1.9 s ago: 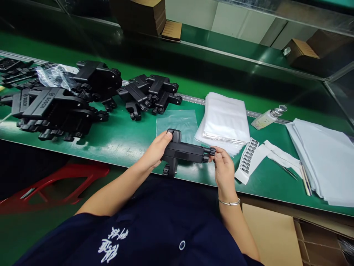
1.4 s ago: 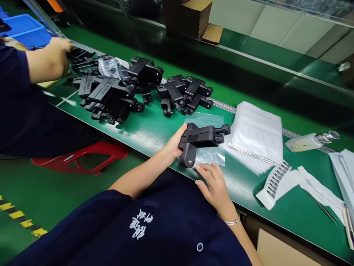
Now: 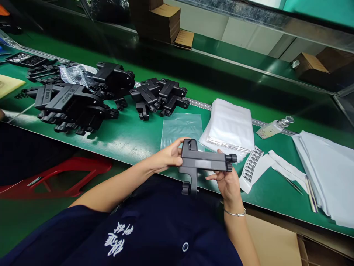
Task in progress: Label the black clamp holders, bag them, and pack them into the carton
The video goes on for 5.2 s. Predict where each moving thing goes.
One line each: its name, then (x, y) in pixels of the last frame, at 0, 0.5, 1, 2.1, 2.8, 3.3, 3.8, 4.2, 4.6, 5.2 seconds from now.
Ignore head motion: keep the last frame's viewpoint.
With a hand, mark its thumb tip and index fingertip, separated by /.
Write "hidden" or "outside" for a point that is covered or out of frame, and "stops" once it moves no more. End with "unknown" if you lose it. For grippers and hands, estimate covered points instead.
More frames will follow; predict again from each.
black clamp holder: (202, 161) (183, 158) (180, 156) (185, 150) (182, 152) (183, 154) (182, 154) (182, 153) (186, 155) (211, 149)
small printed label: hidden hidden hidden (254, 183) (231, 169) (187, 156) (186, 156) (185, 155) (187, 156) hidden
left hand: (185, 160)/(194, 144) (181, 141)/(187, 154) (179, 139)/(182, 145) (250, 180)/(252, 178) (173, 141)/(179, 134) (178, 149)/(183, 141) unknown
right hand: (224, 172)/(217, 158) (188, 170)/(196, 163) (230, 163)/(234, 154) (257, 185)/(254, 182) (238, 170)/(233, 173) (190, 153)/(191, 158) (190, 152)/(190, 158) (190, 153)/(190, 157) (196, 160)/(195, 148) (220, 164)/(218, 154)

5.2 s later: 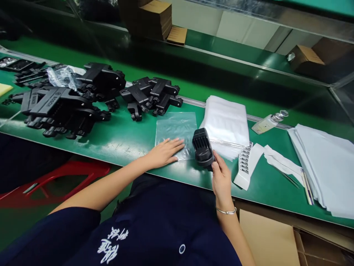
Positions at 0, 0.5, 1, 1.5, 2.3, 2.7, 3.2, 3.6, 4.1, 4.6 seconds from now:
black clamp holder: (203, 148) (216, 153) (218, 172) (204, 179) (197, 194) (195, 169) (200, 155) (183, 160) (182, 178) (188, 170)
clear plastic bag: (176, 133) (179, 139) (180, 140) (178, 139) (170, 146) (167, 144) (176, 138) (191, 160) (186, 174) (193, 159)
small printed label: hidden hidden hidden hidden (205, 184) (196, 167) hidden hidden hidden hidden
left hand: (179, 159)/(184, 149) (188, 174)/(193, 157) (177, 154)/(179, 155) (178, 151)/(184, 145) (185, 163)/(190, 158) (180, 163)/(186, 160) (196, 163)/(204, 158) (222, 215)/(233, 210) (175, 177)/(189, 164) (181, 170)/(189, 144)
right hand: (213, 162)/(211, 152) (223, 167)/(219, 156) (222, 172)/(214, 164) (213, 177)/(207, 171) (213, 187)/(206, 181) (207, 177)/(203, 169) (205, 170)/(204, 161) (193, 170)/(192, 159) (193, 175)/(198, 153) (182, 172)/(186, 157)

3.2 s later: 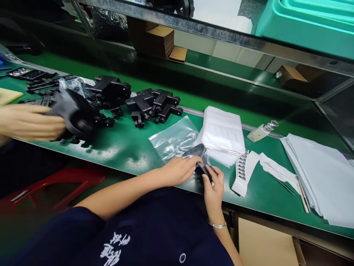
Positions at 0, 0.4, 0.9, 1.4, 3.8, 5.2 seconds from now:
black clamp holder: (199, 160) (183, 163) (183, 181) (186, 172) hidden hidden
black clamp holder: hidden (115, 142) (115, 142) (115, 142) (140, 141) (183, 163)
clear plastic bag: (176, 143) (191, 165) (186, 178) (193, 164) hidden hidden
left hand: (196, 167)/(203, 162) (221, 217)/(231, 212) (176, 180)/(188, 167) (181, 173)/(189, 148) (149, 147)/(150, 135) (172, 173)/(177, 151)
right hand: (204, 174)/(203, 165) (192, 174)/(191, 163) (192, 178)/(197, 157) (183, 174)/(187, 160) unknown

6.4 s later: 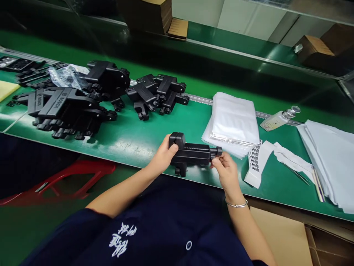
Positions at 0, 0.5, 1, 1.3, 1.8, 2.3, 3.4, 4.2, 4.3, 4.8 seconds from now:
black clamp holder: (191, 154) (193, 153) (189, 150) (184, 146) (190, 148) (198, 164) (183, 157) (185, 148) (197, 151) (197, 151)
left hand: (176, 145)/(179, 138) (182, 151)/(182, 137) (179, 142)/(182, 135) (166, 130)/(174, 131) (175, 132)/(183, 129) (194, 138)/(199, 139) (181, 140)/(187, 149) (181, 137)/(178, 127) (197, 143)/(196, 138) (262, 175)/(264, 174)
right hand: (212, 158)/(211, 159) (214, 153)/(211, 159) (212, 154)/(209, 154) (208, 156)/(203, 149) (210, 154)/(211, 142) (213, 154)/(203, 155) (193, 166)/(202, 157) (264, 172)/(262, 169) (263, 172)/(260, 168) (268, 180)/(264, 176)

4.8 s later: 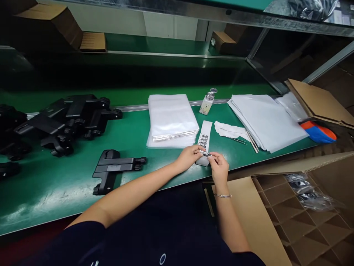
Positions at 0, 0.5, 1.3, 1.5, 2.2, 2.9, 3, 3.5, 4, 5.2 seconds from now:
black clamp holder: (115, 166) (115, 166) (109, 172) (107, 172) (106, 173) (100, 174) (103, 173) (107, 173) (110, 174) (183, 147)
small printed label: (207, 154) (217, 150) (136, 169) (135, 169) (135, 169) (131, 171) (132, 169) (130, 170) hidden hidden
left hand: (203, 155)/(206, 153) (185, 161)/(189, 144) (123, 166)/(130, 154) (123, 166)/(130, 154) (124, 166)/(129, 155) (120, 171)/(128, 161) (124, 177)/(132, 169) (120, 186)/(132, 178) (123, 173)/(135, 164) (164, 135)/(166, 136)
right hand: (209, 156)/(208, 154) (223, 159)/(219, 157) (137, 163)/(140, 169) (137, 164)/(140, 169) (137, 163)/(140, 169) (135, 164)/(138, 170) (135, 164)/(139, 170) (143, 170)/(139, 158) (145, 171)/(136, 158) (198, 156)/(195, 145)

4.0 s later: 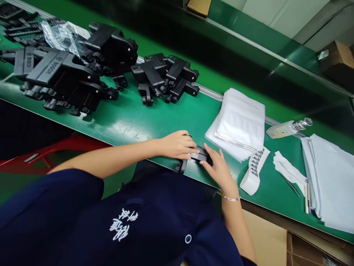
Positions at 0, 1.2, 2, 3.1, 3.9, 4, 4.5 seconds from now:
black clamp holder: (196, 155) (272, 175) (268, 176) (209, 176) (186, 155) (183, 152) (197, 172)
clear plastic bag: hidden (247, 125) (243, 121) (188, 117) (180, 140) (187, 150) (202, 173)
left hand: (195, 156)/(200, 151) (230, 138)/(229, 139) (209, 125)/(215, 124) (185, 136)/(186, 138) (209, 172)/(207, 172) (221, 192)/(218, 191) (226, 162)/(235, 156)
right hand: (201, 160)/(200, 145) (270, 187)/(267, 172) (265, 186)/(259, 171) (222, 175)/(211, 166) unknown

